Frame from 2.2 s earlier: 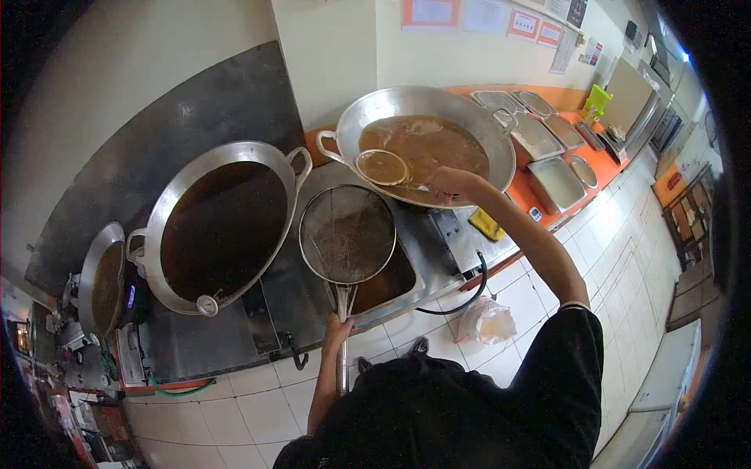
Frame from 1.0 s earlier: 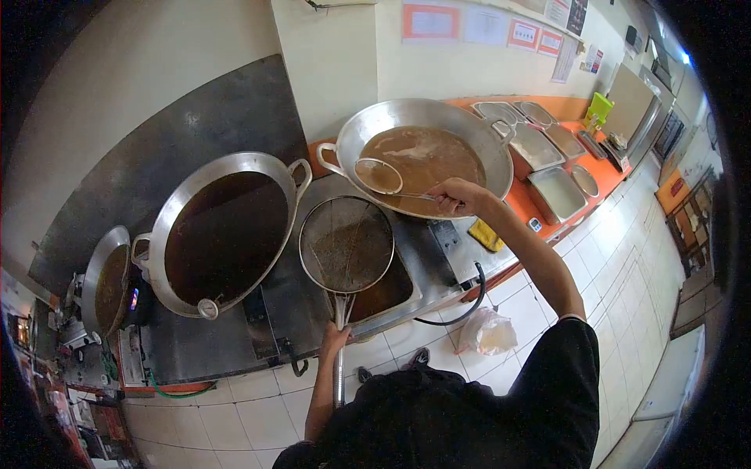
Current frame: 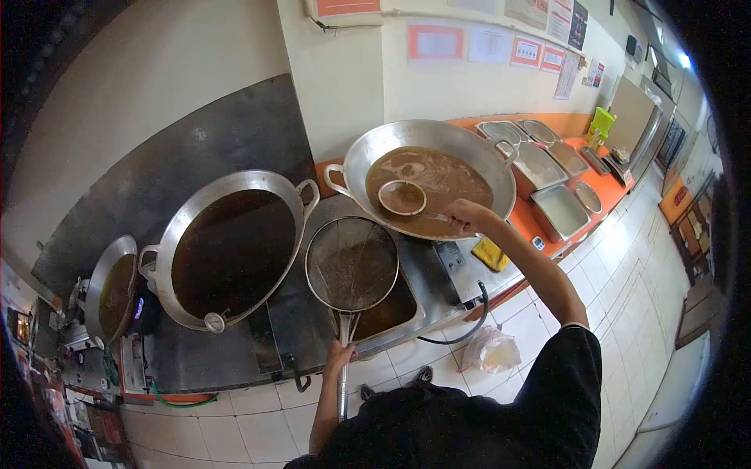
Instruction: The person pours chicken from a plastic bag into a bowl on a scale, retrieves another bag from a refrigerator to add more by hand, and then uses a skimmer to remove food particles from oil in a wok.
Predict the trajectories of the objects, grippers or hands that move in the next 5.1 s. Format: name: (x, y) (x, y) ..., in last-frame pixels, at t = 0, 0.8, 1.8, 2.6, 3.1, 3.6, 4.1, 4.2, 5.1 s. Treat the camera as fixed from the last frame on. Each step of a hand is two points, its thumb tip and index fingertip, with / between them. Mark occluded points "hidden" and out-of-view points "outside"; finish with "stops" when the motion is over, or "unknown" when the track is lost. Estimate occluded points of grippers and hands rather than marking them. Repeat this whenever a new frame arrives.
small round mesh skimmer: (402, 197) (407, 196) (412, 182) (415, 195) (417, 190) (426, 192) (386, 205) (380, 239) (395, 303)
left hand: (354, 342)/(348, 345) (353, 344)/(343, 341) (353, 343)/(333, 337) (352, 344)/(345, 339) (355, 344)/(350, 343) (357, 343)/(348, 339) (366, 337)/(356, 331) (363, 339)/(352, 329) (357, 342)/(346, 341)
right hand: (449, 223)/(449, 220) (449, 219)/(453, 221) (450, 197)/(452, 205) (457, 210)/(456, 217) (461, 209)/(457, 209) (490, 200)/(483, 203) (454, 250)/(448, 246) (449, 285)/(445, 275) (461, 351)/(460, 345)

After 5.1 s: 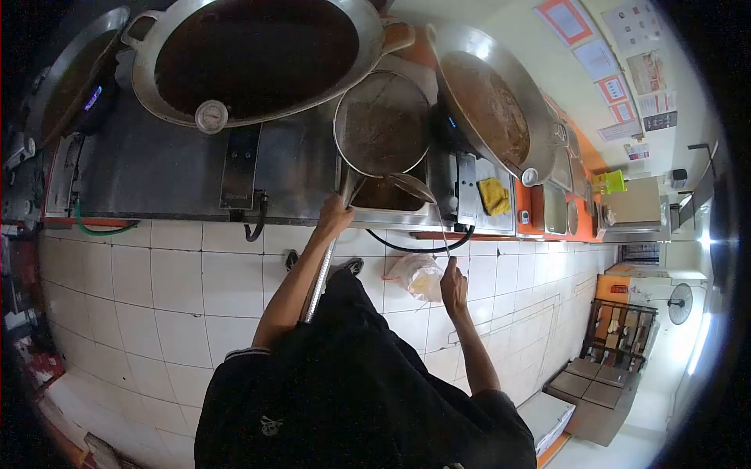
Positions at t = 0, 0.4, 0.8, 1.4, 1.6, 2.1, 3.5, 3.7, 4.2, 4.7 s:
small round mesh skimmer: (413, 188) (408, 190) (409, 189) (388, 140) stops
left hand: (352, 209)/(337, 202) (353, 208)/(341, 201) (351, 207)/(340, 199) (328, 222)/(300, 205) (262, 274)/(246, 268) (125, 276)/(125, 276) (75, 210)/(72, 211) (74, 210)/(72, 211) (157, 279)/(154, 273) (333, 227)/(334, 235)
right hand: (450, 269)/(452, 263) (456, 267)/(456, 261) (450, 259)/(448, 257) (420, 223)/(415, 221) (431, 262)/(424, 264) (332, 368)/(329, 370) (233, 416)/(232, 416) (228, 411)/(228, 411) (327, 339)/(328, 342) (388, 205)/(386, 207)

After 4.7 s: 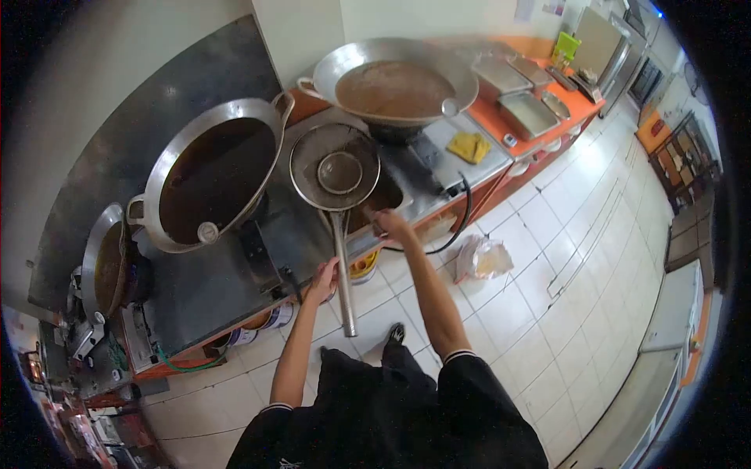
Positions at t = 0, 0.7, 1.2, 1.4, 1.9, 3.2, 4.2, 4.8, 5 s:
small round mesh skimmer: (340, 172) (368, 48) (424, 61) (415, 75) (397, 97) (363, 92) (365, 92) (367, 91) (350, 110)
left hand: (336, 258)/(342, 264) (345, 239)/(345, 245) (343, 239)/(337, 243) (342, 237)/(337, 242) (343, 239)/(340, 248) (348, 239)/(345, 245) (347, 240)/(344, 248) (347, 237)/(343, 243) (346, 234)/(341, 239)
right hand: (370, 217)/(372, 220) (429, 97)/(428, 97) (433, 77)/(438, 78) (424, 103)/(428, 100) (424, 117)/(429, 117) (416, 97)/(406, 99) (421, 113)/(409, 112) (425, 111)/(414, 111) (426, 144)/(415, 133)

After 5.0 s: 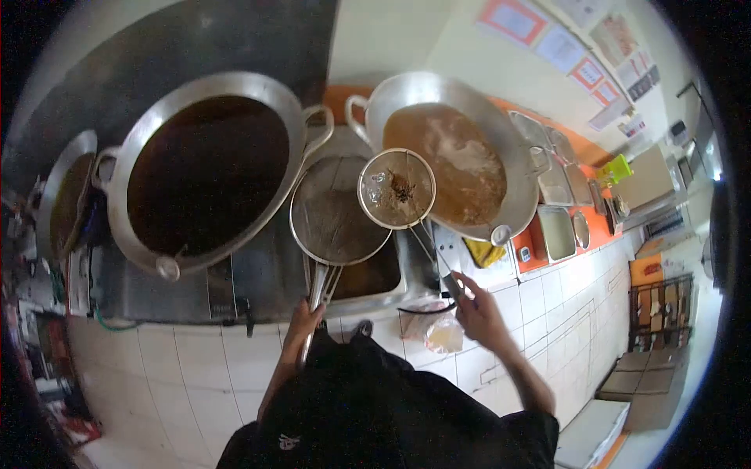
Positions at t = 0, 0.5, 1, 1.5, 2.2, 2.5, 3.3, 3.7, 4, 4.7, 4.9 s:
small round mesh skimmer: (397, 189) (386, 273) (388, 278) (389, 276) (408, 188) (508, 160) (442, 175) (421, 172) (423, 171) (425, 164) (420, 168)
right hand: (459, 302)/(455, 276) (427, 341)/(425, 334) (431, 342)/(430, 333) (432, 343)/(431, 332) (450, 315)/(446, 320) (530, 217)/(528, 204) (476, 220)/(467, 218) (487, 221)/(472, 215) (484, 222)/(470, 218) (477, 223)/(466, 222) (478, 231)/(464, 223)

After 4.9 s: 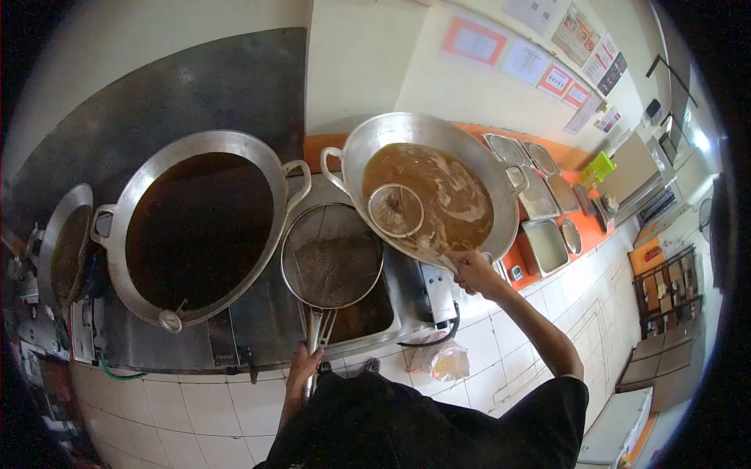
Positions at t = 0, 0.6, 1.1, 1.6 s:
small round mesh skimmer: (395, 211) (390, 213) (370, 312) (370, 317)
right hand: (458, 263)/(443, 256) (458, 306)/(451, 290) (418, 378)/(417, 373) (423, 378)/(422, 372)

